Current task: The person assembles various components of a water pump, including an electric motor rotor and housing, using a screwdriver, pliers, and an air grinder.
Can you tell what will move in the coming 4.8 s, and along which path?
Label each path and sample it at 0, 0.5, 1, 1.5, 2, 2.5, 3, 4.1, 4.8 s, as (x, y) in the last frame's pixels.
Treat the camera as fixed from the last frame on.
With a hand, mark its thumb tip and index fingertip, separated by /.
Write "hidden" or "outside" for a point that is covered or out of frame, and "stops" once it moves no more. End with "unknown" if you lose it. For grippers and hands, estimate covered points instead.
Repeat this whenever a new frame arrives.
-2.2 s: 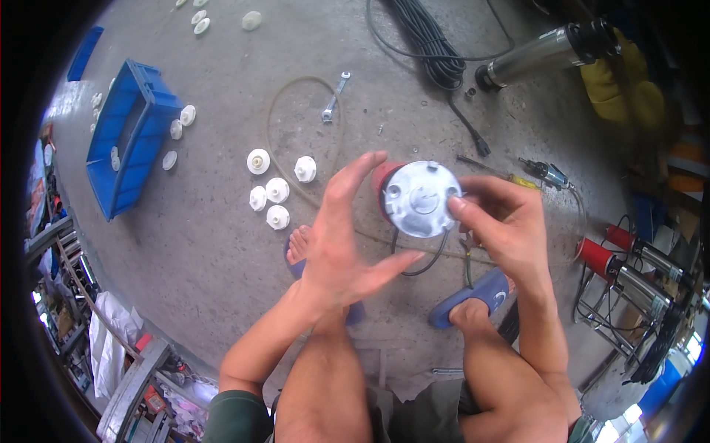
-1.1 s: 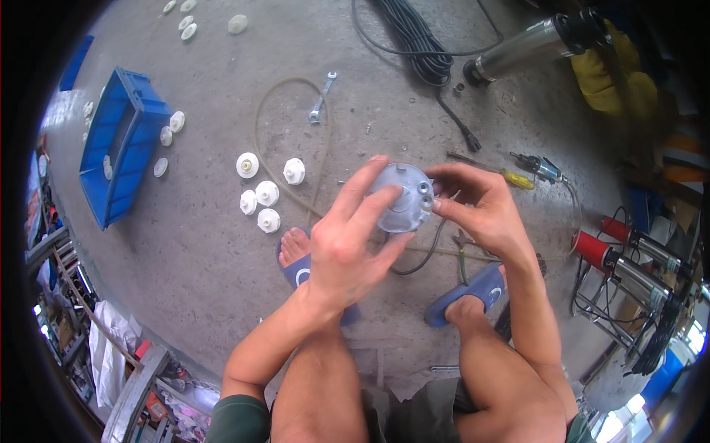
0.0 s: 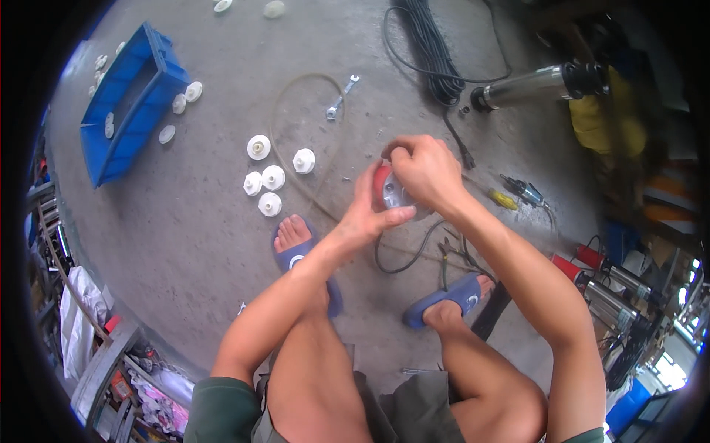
red pump body with silver end cap: (394, 188) (381, 187) (393, 193) (410, 192) (415, 194) (416, 193) (419, 196) (424, 193) (416, 195)
pliers with green and yellow handles: (445, 259) (445, 259) (445, 259) (454, 255) (489, 207) (467, 198) (457, 225) (453, 235) (447, 195)
left hand: (408, 216)/(383, 166) (396, 208)/(386, 161) (398, 212)/(373, 166) (422, 238)/(394, 152) (433, 222)/(416, 158) (435, 218)/(419, 161) (437, 218)/(420, 163) (445, 220)/(420, 166) (441, 221)/(415, 166)
right hand: (399, 152)/(394, 154) (390, 143)/(393, 137) (438, 263)/(466, 242) (443, 272)/(463, 249) (504, 245)/(511, 208) (527, 197)/(502, 178) (501, 264)/(509, 227) (477, 284)/(485, 276) (501, 195)/(471, 168)

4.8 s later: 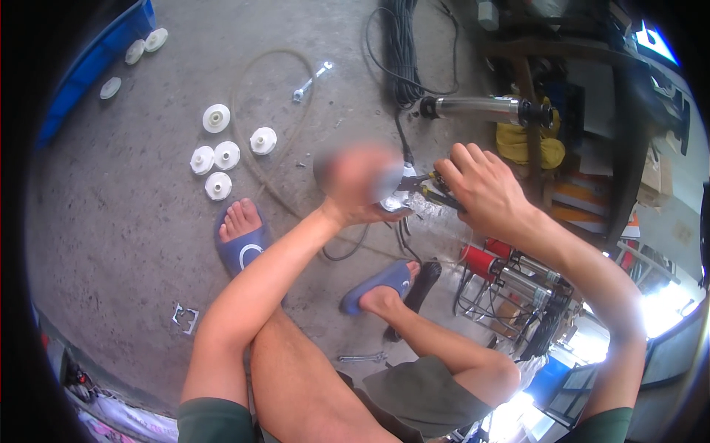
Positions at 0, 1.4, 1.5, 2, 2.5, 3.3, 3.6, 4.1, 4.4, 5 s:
pliers with green and yellow handles: (430, 189) (430, 254) (416, 244) (409, 221) (409, 221) (409, 221) (409, 221) hidden hidden hidden
white plastic impeller: (263, 140) (263, 140) (263, 140) (262, 139) (262, 139) (201, 155) (172, 106) stops
white plastic impeller: (226, 155) (226, 155) (226, 155) (226, 155) (226, 155) (226, 155) (226, 155) (226, 155) (226, 155) (205, 150)
white plastic impeller: (202, 159) (202, 159) (202, 159) (202, 159) (202, 159) (202, 159) (202, 159) (202, 159) (202, 159) (167, 147)
white plastic impeller: (219, 185) (219, 185) (219, 185) (219, 185) (219, 185) (219, 185) (201, 184) (174, 184) (159, 184) (153, 150)
left hand: (407, 210)/(396, 160) (366, 182)/(345, 147) (312, 161)/(308, 151) (316, 101)/(319, 92) (253, 128)/(246, 113) (203, 159)/(205, 145) (264, 138)/(265, 130) (249, 149)/(247, 142) (189, 194)/(185, 177) (195, 174)/(193, 164)
right hand: (465, 193)/(447, 169) (429, 276)/(438, 252) (413, 261)/(426, 241) (354, 200)/(357, 190) (354, 200)/(358, 199) (365, 227)/(365, 219) (370, 114)/(370, 111) (350, 87)/(351, 82) (272, 90)/(269, 83) (238, 110)/(237, 84)

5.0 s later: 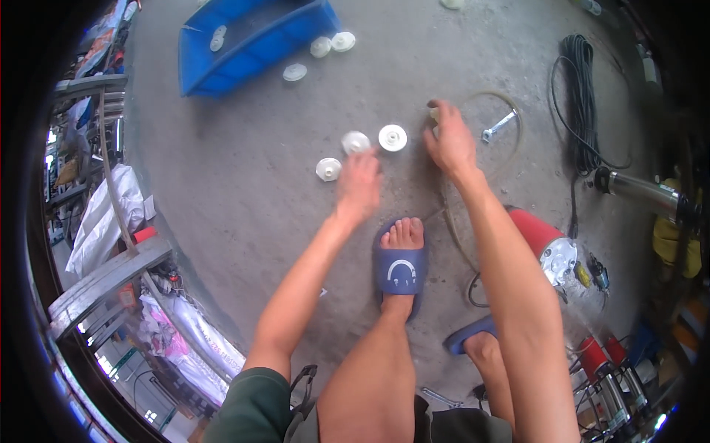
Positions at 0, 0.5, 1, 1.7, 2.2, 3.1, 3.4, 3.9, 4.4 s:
white plastic impeller: (394, 158) (376, 149) (376, 159) stops
white plastic impeller: (355, 143) (320, 123) stops
translucent yellowish air hose: (444, 199) (444, 199) (361, 257) (388, 195) (421, 148) stops
left hand: (377, 176)/(377, 166) (321, 188)/(318, 186) (386, 178)/(398, 173) (312, 170)/(318, 173) (535, 248)/(531, 240) (531, 244)/(525, 228) (461, 190)/(460, 185) (481, 197)/(482, 193) (491, 189)/(487, 185)
right hand: (430, 131)/(432, 106) (392, 164)/(395, 135) (377, 271)/(385, 261) (485, 225)/(488, 233) (512, 311)/(517, 308) (558, 267)/(557, 258) (537, 209)/(539, 201) (559, 216)/(557, 217) (560, 267)/(567, 258)

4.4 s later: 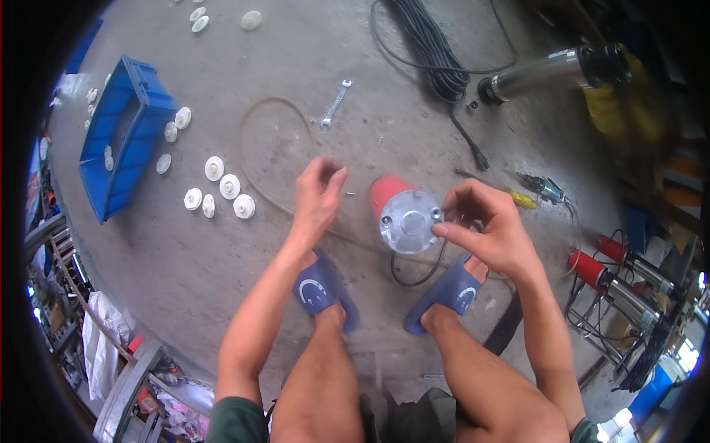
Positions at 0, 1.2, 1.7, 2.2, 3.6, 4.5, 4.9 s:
red pump body with silver end cap: (406, 216) (406, 216) (406, 216) (406, 216) (406, 216) (413, 215) (424, 213)
yellow-handled screwdriver: (509, 195) (509, 195) (509, 195) (509, 195) (509, 195) (569, 256) (554, 267)
left hand: (349, 177)/(344, 176) (357, 199)/(356, 201) (402, 213)/(387, 206) (391, 220)/(386, 212) (395, 215)/(385, 218) (437, 252)/(396, 166) (441, 236)/(417, 176)
right hand: (440, 223)/(447, 208) (406, 235)/(399, 221) (466, 228)/(463, 210) (447, 233)/(443, 220) (485, 167)/(478, 177) (480, 238)/(477, 230) (465, 245)/(477, 226)

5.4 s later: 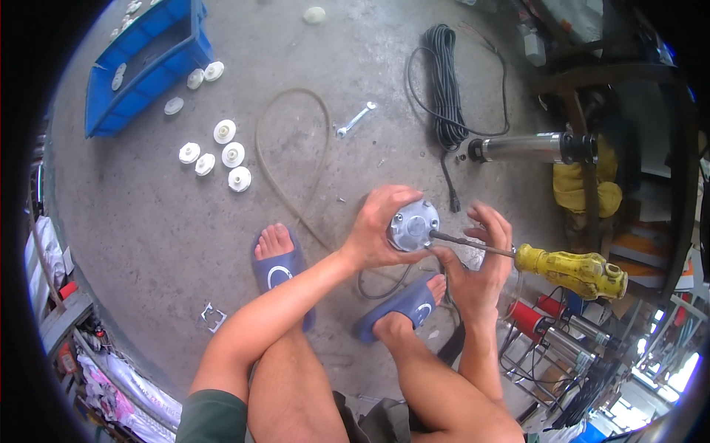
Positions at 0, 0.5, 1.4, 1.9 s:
yellow-handled screwdriver: (521, 257) (510, 287) (516, 270) (514, 278)
right hand: (441, 236)/(466, 225) (446, 248)/(458, 243) (449, 246)/(459, 239) (451, 246)/(453, 242)

